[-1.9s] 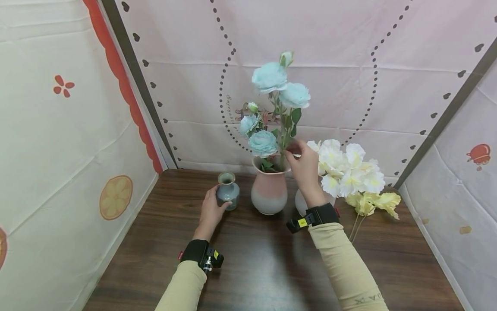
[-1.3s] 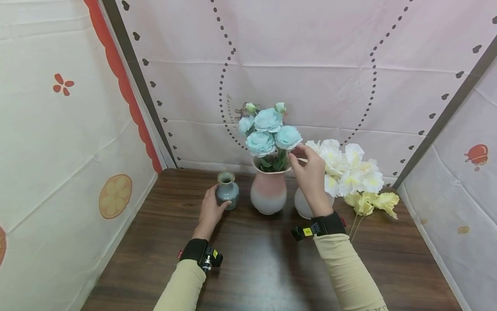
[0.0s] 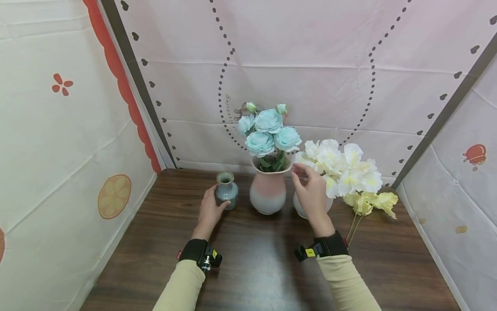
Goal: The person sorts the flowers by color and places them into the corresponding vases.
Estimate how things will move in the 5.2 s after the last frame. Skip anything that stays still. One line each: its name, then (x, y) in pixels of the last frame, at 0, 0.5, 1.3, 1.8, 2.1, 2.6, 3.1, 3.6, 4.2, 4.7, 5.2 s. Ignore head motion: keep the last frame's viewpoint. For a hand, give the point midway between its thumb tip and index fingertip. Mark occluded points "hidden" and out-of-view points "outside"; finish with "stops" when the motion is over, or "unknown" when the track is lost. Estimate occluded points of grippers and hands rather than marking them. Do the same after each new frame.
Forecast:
right hand: (282, 168) (280, 182) (289, 195) (300, 198) (309, 201) (325, 205) (337, 210) (346, 210) (346, 216) (342, 221) (339, 226)

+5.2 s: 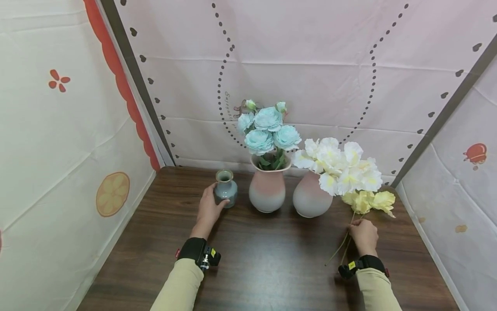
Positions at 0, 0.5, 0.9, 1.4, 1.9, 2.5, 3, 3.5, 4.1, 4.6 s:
yellow flower with stem: (359, 203) (359, 200) (361, 197) (368, 192) (385, 184) (406, 183) (424, 180) (432, 178) (421, 170) (399, 164)
right hand: (339, 224) (339, 223) (339, 220) (342, 212) (348, 207) (362, 202) (370, 199) (368, 196) (356, 191) (342, 188)

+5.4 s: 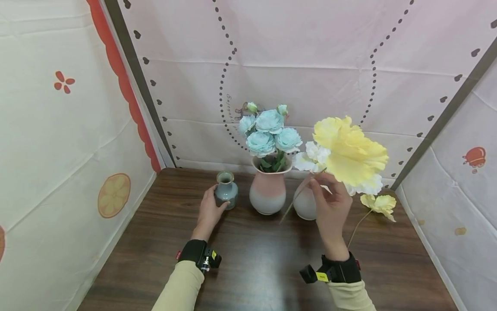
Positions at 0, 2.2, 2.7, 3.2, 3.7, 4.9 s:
yellow flower with stem: (349, 154) (232, 149) (220, 168) (217, 178) stops
right hand: (303, 177) (223, 160) (219, 168) (223, 180) (234, 192) (273, 210)

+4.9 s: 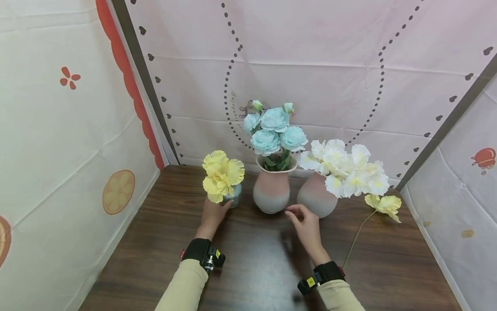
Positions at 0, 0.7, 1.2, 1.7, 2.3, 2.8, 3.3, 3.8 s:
right hand: (277, 209) (308, 212) (327, 214) (338, 218) (343, 223) (344, 229) (340, 238) (341, 240)

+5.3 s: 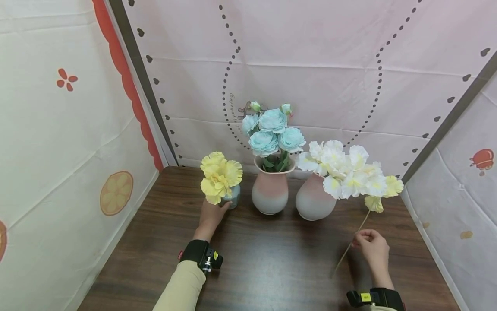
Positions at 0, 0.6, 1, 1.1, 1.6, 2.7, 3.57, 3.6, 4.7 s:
yellow flower with stem: (381, 194) (405, 177) (421, 169) (427, 166) (434, 154) (381, 138) (290, 129) (287, 129) (230, 88)
right hand: (347, 233) (354, 223) (359, 221) (360, 220) (357, 215) (318, 210) (263, 201) (261, 200) (222, 163)

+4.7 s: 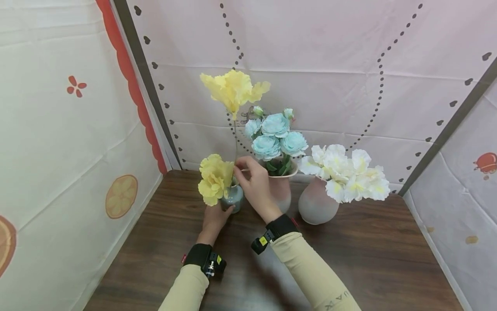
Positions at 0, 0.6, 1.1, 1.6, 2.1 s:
yellow flower with stem: (234, 93) (228, 100) (217, 124) (214, 172) (214, 172)
right hand: (225, 166) (224, 165) (223, 172) (234, 188) unknown

